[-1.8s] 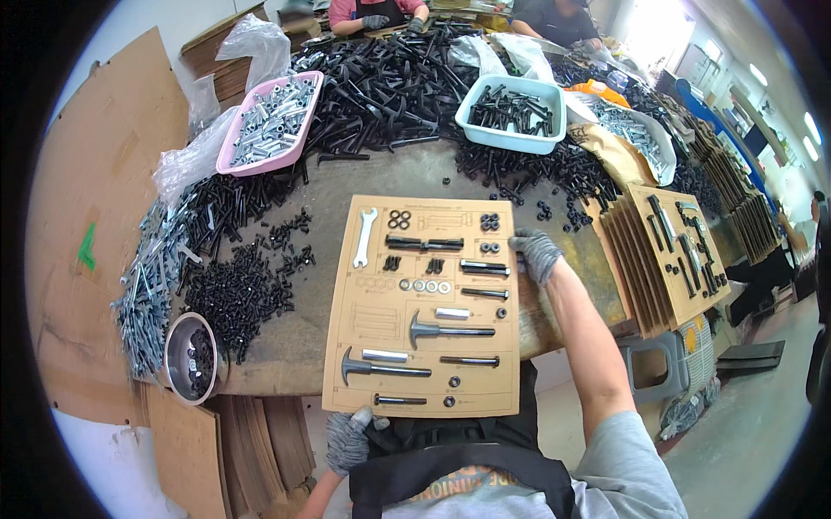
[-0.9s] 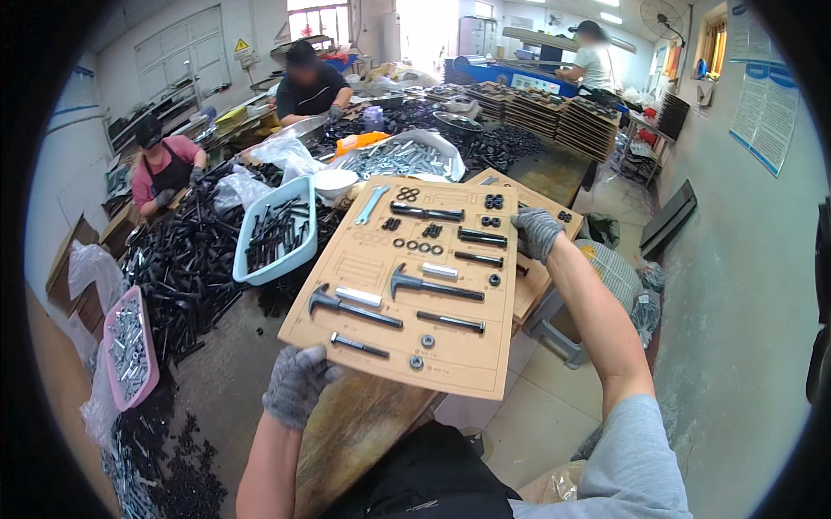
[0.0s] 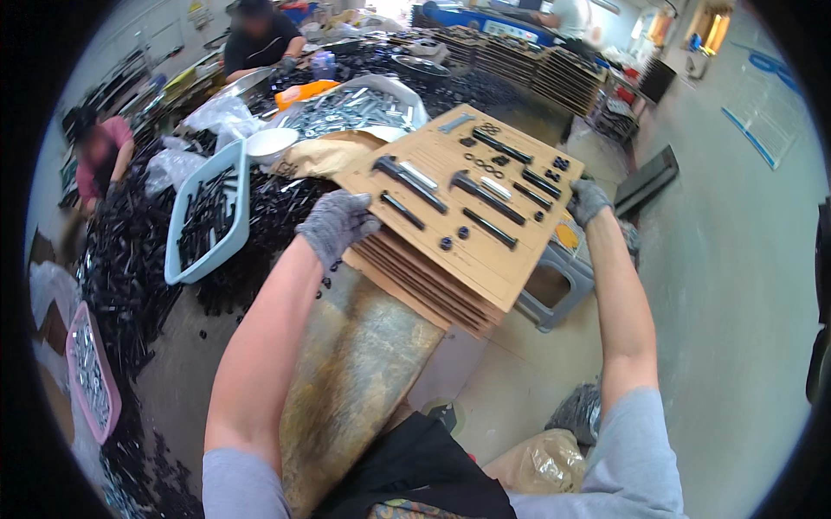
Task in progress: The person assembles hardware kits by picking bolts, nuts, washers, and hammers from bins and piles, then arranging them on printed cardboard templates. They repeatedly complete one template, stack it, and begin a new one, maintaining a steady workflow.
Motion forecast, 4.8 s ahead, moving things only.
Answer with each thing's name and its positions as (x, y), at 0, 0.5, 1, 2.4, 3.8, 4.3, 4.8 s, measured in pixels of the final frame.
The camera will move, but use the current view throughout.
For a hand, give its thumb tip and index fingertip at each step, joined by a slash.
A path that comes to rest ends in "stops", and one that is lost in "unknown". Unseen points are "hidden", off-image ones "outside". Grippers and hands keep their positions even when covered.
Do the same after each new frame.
printed cardboard template sheet: hidden hidden hidden hidden hidden (152, 466) (254, 434)
left hand: (371, 194)/(370, 194) (361, 200)/(362, 202) (368, 202)/(367, 203) (335, 214)/(347, 217) unknown
right hand: (573, 178)/(568, 173) (557, 181)/(555, 178) (559, 185)/(558, 185) (490, 194)/(474, 173) outside (189, 505)/(178, 487) (253, 378)/(258, 373)

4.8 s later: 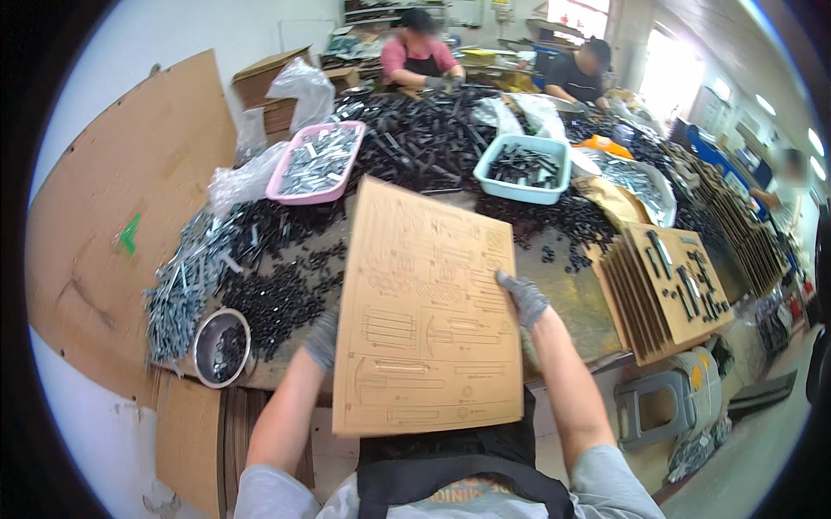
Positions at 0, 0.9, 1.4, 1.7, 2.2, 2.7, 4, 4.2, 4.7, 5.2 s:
printed cardboard template sheet: (428, 311) (418, 343) (419, 338) (422, 338) (418, 327) stops
bunch of black nuts and bolts: hidden hidden hidden hidden hidden hidden (574, 269) (559, 259) (541, 260) (541, 260)
left hand: (354, 297)/(373, 300) (358, 341)/(336, 305) (400, 343)/(388, 310) (399, 344)/(389, 312) (396, 343)/(388, 314) (400, 340)/(393, 308) stops
right hand: (494, 274)/(487, 277) (469, 289)/(489, 294) (568, 239)/(584, 229) (558, 240)/(571, 237) (585, 209)/(606, 213) (594, 215)/(608, 228) (545, 227)/(572, 223) (563, 248)/(580, 245) (586, 213)/(601, 221) (577, 213)/(585, 213)

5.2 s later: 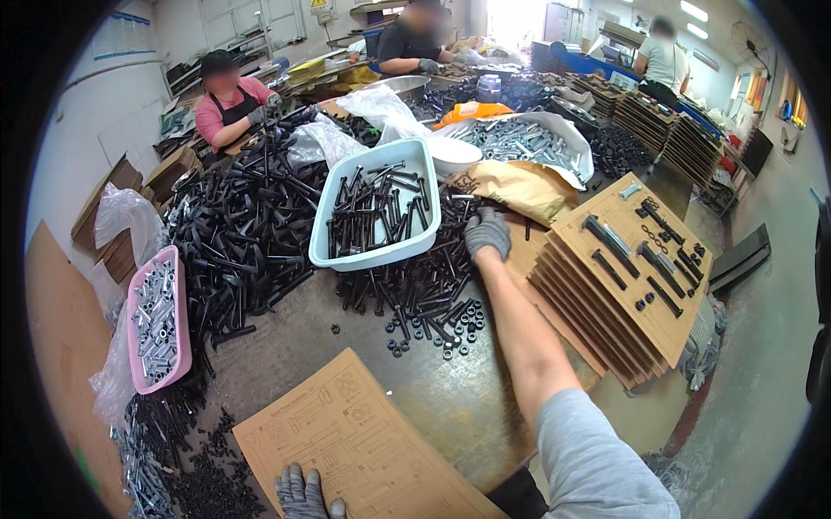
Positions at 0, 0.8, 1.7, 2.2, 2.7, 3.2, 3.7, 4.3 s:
white bowl: (452, 153) (446, 155) (344, 171) (298, 308) stops
brown paper sack: (519, 189) (519, 189) (519, 189) (519, 189) (521, 189) (529, 201) (533, 205) (516, 198)
right hand: (473, 218)/(484, 211) (464, 160)/(477, 159) (376, 182)/(378, 177) (320, 304)/(324, 289) (469, 196)/(474, 192) (470, 185)/(481, 187) (481, 201)/(482, 198) (432, 474)/(430, 437)

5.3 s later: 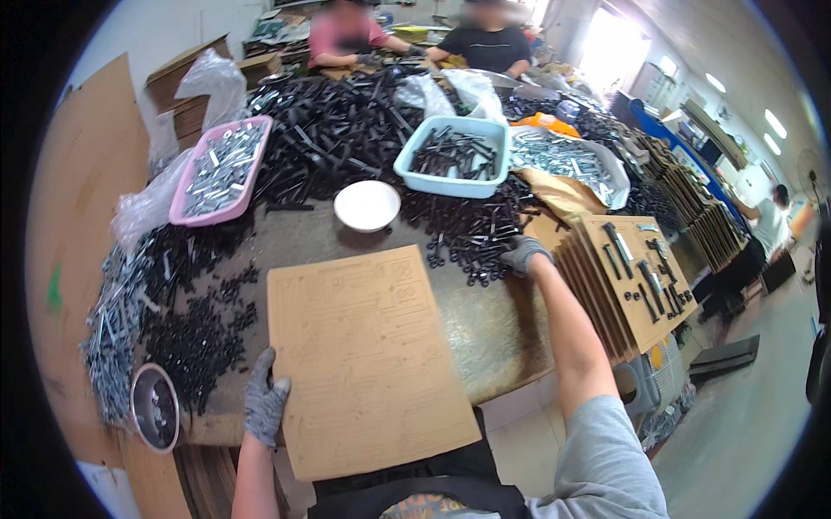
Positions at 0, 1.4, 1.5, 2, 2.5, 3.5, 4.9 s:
bunch of long black bolts: hidden hidden hidden (435, 236) (370, 303) stops
left hand: (286, 380)/(267, 354) (328, 320)/(323, 303) (329, 321)/(322, 300) (335, 319)/(326, 302) (333, 319)/(327, 306) (291, 326)/(274, 303) (348, 341)/(340, 348)
right hand: (504, 256)/(508, 248) (469, 259)/(470, 248) (466, 251)/(470, 241) (431, 248)/(444, 243) (378, 301)/(381, 291) (396, 300)/(391, 273) (393, 349)/(391, 341)

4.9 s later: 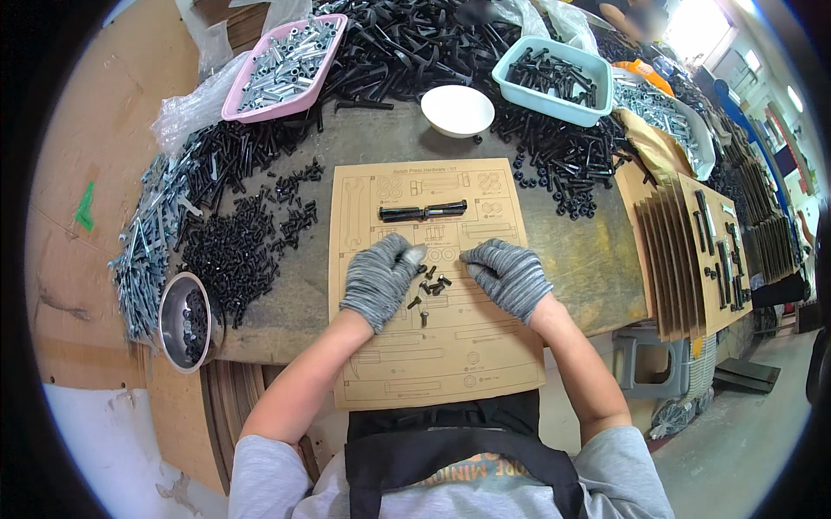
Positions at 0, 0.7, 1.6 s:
few short black screws: hidden (452, 237) (436, 236)
left hand: (420, 252)/(408, 259) (444, 237)/(424, 233) (398, 270)/(395, 255)
right hand: (470, 267)/(468, 259) (457, 243)/(463, 235) (449, 285)/(455, 275)

